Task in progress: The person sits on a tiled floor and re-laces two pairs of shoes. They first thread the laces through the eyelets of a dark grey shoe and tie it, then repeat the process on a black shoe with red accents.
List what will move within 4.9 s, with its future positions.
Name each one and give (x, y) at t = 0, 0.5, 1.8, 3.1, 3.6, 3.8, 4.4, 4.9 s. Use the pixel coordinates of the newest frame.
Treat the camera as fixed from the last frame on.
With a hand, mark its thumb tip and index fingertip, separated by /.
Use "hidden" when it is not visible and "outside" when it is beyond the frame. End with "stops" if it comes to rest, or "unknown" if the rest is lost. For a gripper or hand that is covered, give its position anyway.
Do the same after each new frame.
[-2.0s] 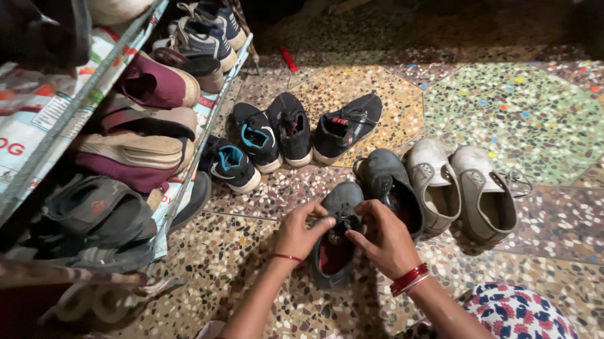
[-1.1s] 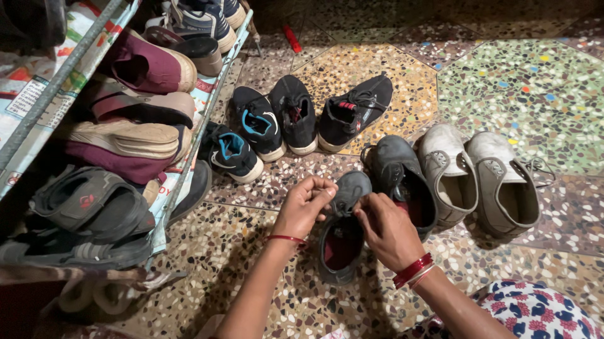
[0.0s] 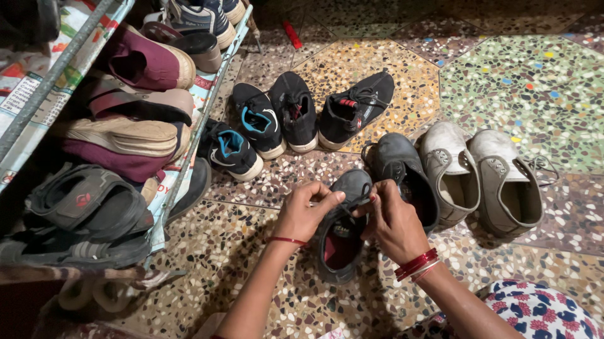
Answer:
dark grey shoe with red insole: (343, 224) (346, 225) (343, 226) (344, 225) (345, 225) (341, 225) (337, 216) (334, 216)
dark shoelace: (354, 203) (357, 203) (352, 205) (338, 192) (340, 193) (345, 200) (343, 201) (334, 192)
left hand: (340, 197)/(329, 206) (349, 224)/(350, 200) (350, 197)/(345, 204) (321, 188)/(284, 147) (343, 214)/(337, 201) (336, 211)/(330, 190) (326, 209)/(321, 194) (325, 203)/(320, 190)
right hand: (372, 193)/(374, 197) (373, 194)/(374, 192) (355, 219)/(364, 202) (375, 202)/(377, 195) (359, 226)/(361, 212) (360, 221)/(366, 214) (357, 222)/(361, 219) (343, 209)/(343, 203)

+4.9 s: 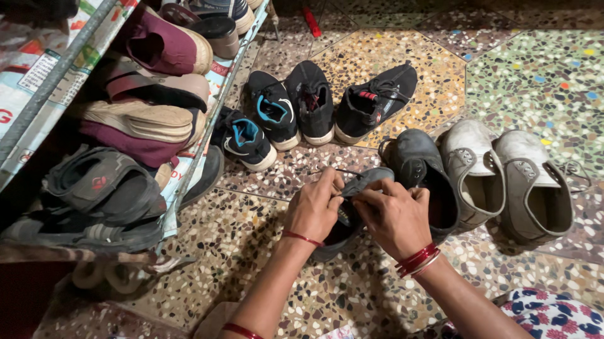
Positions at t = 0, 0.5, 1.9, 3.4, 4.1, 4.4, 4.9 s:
dark shoelace: (348, 187) (352, 195) (365, 200) (362, 199) (364, 196) (366, 199) (359, 196)
left hand: (338, 198)/(335, 185) (341, 197)/(339, 185) (337, 196)/(339, 189) (355, 192)/(349, 192) (353, 212)/(352, 203) (353, 223)/(356, 204) (353, 205)/(347, 198)
right hand: (358, 205)/(357, 199) (365, 215)/(362, 208) (400, 196)/(393, 208) (397, 183)/(397, 148) (377, 204)/(371, 191) (356, 222)/(368, 193) (363, 216)/(369, 188)

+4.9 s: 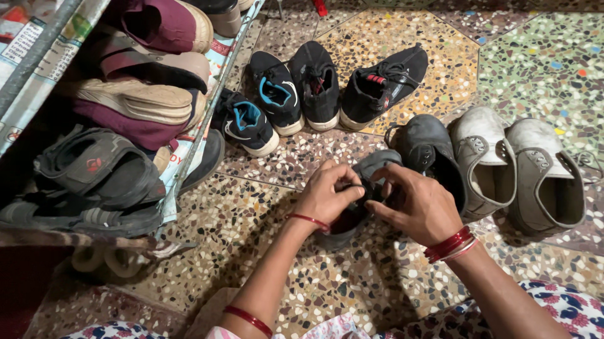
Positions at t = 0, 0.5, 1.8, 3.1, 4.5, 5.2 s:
dark shoelace: (366, 185) (369, 182) (354, 176) (351, 178) (353, 188) (357, 180)
left hand: (360, 194)/(353, 186) (363, 187)/(360, 182) (325, 159)/(326, 167) (333, 156)/(336, 166) (342, 183)/(338, 178) (386, 221)/(380, 225)
right hand: (370, 206)/(377, 176) (375, 192)/(385, 182) (382, 189)/(390, 180) (382, 178)/(392, 174) (376, 184)/(386, 177) (376, 182)/(388, 170)

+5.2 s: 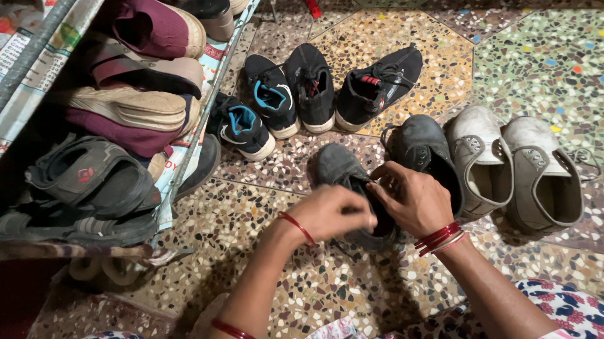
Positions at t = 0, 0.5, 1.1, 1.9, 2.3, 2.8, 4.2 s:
dark grey shoe with red insole: (353, 188) (357, 196) stops
dark shoelace: (351, 183) (349, 194) stops
left hand: (381, 223)/(375, 227) (338, 180)/(337, 178) (344, 181)/(338, 182) (339, 175)/(329, 165) (342, 170)/(333, 172) (337, 170)/(334, 177) (339, 179)/(337, 180)
right hand: (371, 185)/(383, 172) (370, 188)/(383, 179) (370, 188)/(382, 181) (370, 188)/(380, 183) (370, 189)/(381, 184) stops

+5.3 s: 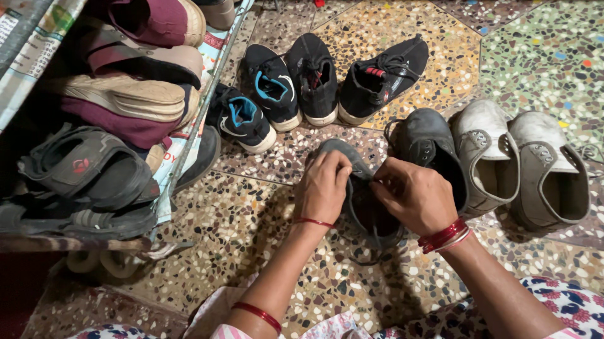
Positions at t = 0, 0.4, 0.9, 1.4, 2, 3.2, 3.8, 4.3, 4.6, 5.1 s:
dark shoelace: (355, 185) (352, 184) (344, 184) (335, 185) (350, 177) (323, 164) (349, 170) (345, 159) (327, 149) (327, 149)
left hand: (347, 167)/(344, 165) (346, 168)/(345, 161) (334, 149)/(336, 156) (308, 144)/(313, 148) (352, 165)/(344, 169) (312, 147)/(308, 139) (347, 164)/(337, 169) (333, 136)/(333, 146) (346, 167)/(317, 123) (349, 179)/(343, 166)
right hand: (374, 188)/(382, 179) (373, 189)/(383, 181) (375, 188)/(384, 180) (376, 188)/(384, 181) (377, 189)/(385, 180) (378, 188)/(385, 178) (376, 190)/(384, 178) (376, 190)/(384, 178) (370, 183)/(386, 181) (373, 174)/(386, 174)

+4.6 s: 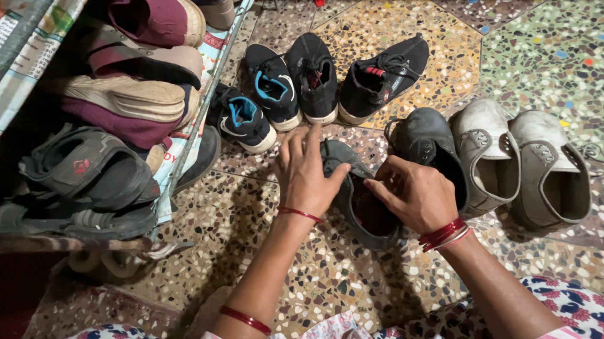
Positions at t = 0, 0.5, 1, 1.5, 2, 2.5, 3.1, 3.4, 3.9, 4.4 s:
left hand: (346, 168)/(316, 123) (349, 180)/(343, 166) (351, 174)/(354, 168) (348, 181)/(356, 168) (349, 184)/(360, 163) (342, 185)/(361, 161) (355, 189)/(361, 159) (356, 194)/(361, 162) (353, 190)/(362, 164) (353, 187)/(362, 164)
right hand: (369, 183)/(385, 181) (372, 174)/(385, 174) (370, 183)/(380, 180) (374, 181)/(380, 176) (378, 175)/(383, 172) stops

